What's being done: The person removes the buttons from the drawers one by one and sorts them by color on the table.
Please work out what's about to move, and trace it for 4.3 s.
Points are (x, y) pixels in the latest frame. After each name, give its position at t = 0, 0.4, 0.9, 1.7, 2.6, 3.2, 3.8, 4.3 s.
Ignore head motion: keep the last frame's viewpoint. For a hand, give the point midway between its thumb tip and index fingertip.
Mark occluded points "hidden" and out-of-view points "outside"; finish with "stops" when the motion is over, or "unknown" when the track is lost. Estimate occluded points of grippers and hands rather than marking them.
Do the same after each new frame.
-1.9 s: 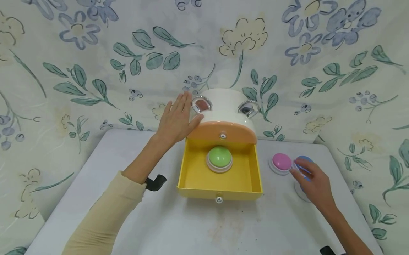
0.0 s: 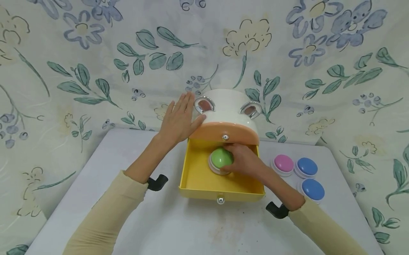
green push button: (221, 160) (225, 163) (260, 157) (328, 161) (333, 173) stops
right hand: (210, 161) (212, 162) (252, 155) (317, 158) (322, 170) (322, 169) (315, 162) (280, 174)

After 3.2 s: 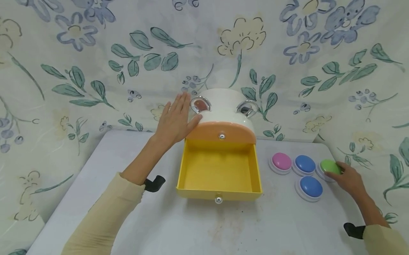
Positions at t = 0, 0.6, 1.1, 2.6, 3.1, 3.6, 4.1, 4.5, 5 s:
yellow drawer: (219, 172) (219, 172) (219, 172) (220, 172) (219, 171) (221, 164) (219, 155) (220, 150) (220, 148)
right hand: (320, 167) (312, 160) (276, 172) (209, 201) (208, 200) (210, 189) (208, 169) (208, 155) (209, 152)

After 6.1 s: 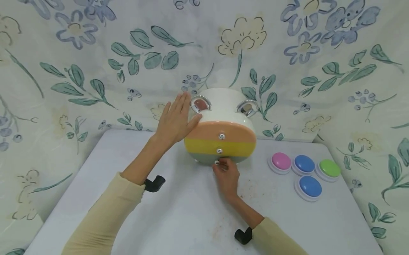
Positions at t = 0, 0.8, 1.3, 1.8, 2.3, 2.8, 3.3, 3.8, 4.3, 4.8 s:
gray-green drawer: (217, 160) (217, 161) (216, 165) (217, 175) (217, 181) stops
pink push button: hidden hidden (225, 169) (225, 169) (225, 169) (225, 169) (225, 169) (220, 191) (220, 189) (224, 188)
right hand: (206, 163) (205, 165) (204, 174) (205, 195) (205, 207) (205, 208) (215, 191) (214, 185) stops

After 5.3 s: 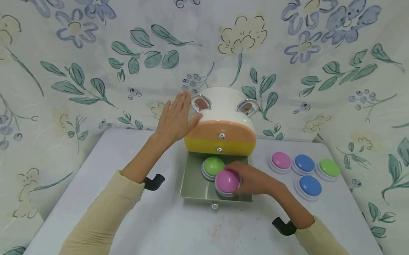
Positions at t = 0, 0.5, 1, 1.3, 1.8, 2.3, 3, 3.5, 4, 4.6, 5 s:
pink push button: (228, 182) (250, 171) (285, 177) (285, 184) stops
right hand: (217, 180) (241, 169) (274, 175) (275, 181) (274, 184) (274, 182) (274, 182) (249, 174) (215, 169) (203, 166) (204, 168)

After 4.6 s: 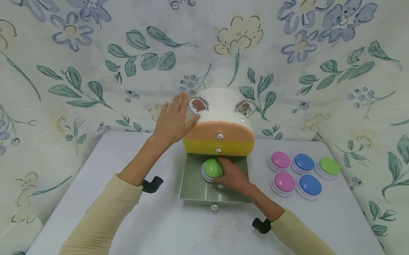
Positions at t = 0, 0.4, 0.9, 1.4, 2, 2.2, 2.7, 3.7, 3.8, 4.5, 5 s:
green push button: (213, 170) (213, 171) (227, 176) (266, 178) (318, 178) (332, 180) (337, 188) (336, 191) stops
right hand: (202, 167) (203, 169) (216, 173) (254, 175) (307, 174) (321, 175) (326, 183) (325, 185) (326, 184) (279, 191) (219, 217)

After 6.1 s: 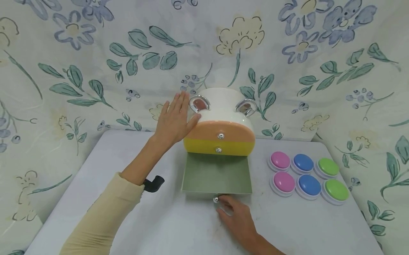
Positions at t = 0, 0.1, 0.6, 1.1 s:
gray-green drawer: (217, 176) (216, 175) (218, 167) hidden
right hand: (207, 203) (207, 200) (207, 180) unknown

